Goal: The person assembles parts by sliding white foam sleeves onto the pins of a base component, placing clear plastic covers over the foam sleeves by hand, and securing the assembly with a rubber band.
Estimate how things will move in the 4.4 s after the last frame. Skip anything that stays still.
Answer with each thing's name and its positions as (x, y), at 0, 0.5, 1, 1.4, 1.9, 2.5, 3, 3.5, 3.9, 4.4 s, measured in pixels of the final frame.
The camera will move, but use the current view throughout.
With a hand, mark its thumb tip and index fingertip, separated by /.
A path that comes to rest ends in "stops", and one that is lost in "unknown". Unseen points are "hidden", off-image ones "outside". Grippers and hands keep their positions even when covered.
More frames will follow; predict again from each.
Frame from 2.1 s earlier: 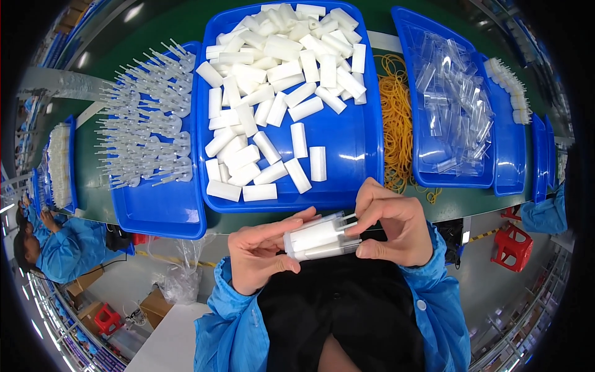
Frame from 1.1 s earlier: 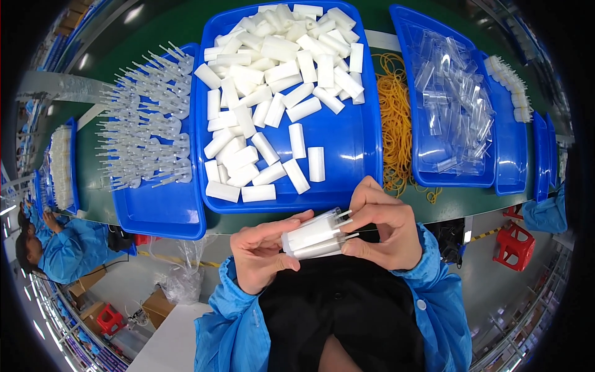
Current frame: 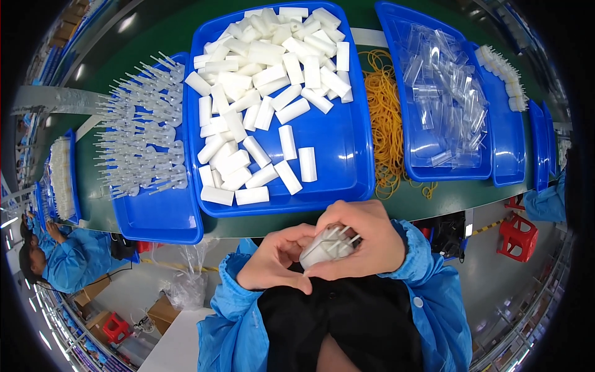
white foam and clear plastic pin assembly: (327, 248) (296, 242) (283, 234) (294, 239) (293, 246) (314, 247) (261, 234) (272, 232) (290, 227) (315, 240)
yellow rubber band: hidden hidden (405, 162) (417, 158) (376, 205) (342, 237) (296, 243) (300, 246) (300, 242) (308, 239)
left hand: (312, 288)/(327, 230) (321, 271)/(313, 260) (300, 264)/(304, 256) (315, 276)/(317, 240) (325, 271)/(315, 257) (334, 262)/(325, 247) (305, 248)/(291, 235) (306, 248)/(298, 225) (324, 234)/(304, 215) (334, 255)/(323, 221)
right hand: (312, 279)/(326, 232) (406, 172)/(412, 162) (411, 162)/(418, 158) (426, 158)/(429, 158) (384, 205)/(392, 205) (343, 258)/(324, 209) (322, 259)/(340, 240) (318, 250)/(287, 254) (307, 249)/(301, 192) (317, 266)/(305, 215)

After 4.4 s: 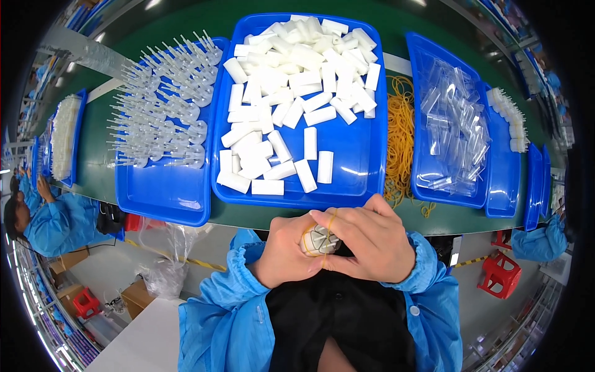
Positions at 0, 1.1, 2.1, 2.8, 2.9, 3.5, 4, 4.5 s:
white foam and clear plastic pin assembly: (320, 240) (316, 241) (337, 285) (343, 286) (346, 287) (352, 292) (352, 288) (338, 264)
yellow rubber band: (316, 236) (307, 253) (327, 285) (333, 287) (335, 288) (340, 291) (342, 286) (326, 266)
left hand: (336, 256)/(331, 222) (332, 276)/(332, 249) (326, 325)/(334, 305) (333, 328)/(341, 309) (336, 329)/(346, 308) (336, 329)/(353, 311) (340, 323)/(352, 308) (341, 303)/(354, 274)
right hand: (322, 263)/(322, 210) (416, 245)/(394, 234) (355, 318)/(381, 327) (373, 325)/(391, 325) (374, 328)/(394, 330) (369, 329)/(385, 334) (360, 322)/(371, 336) (377, 297)/(347, 230)

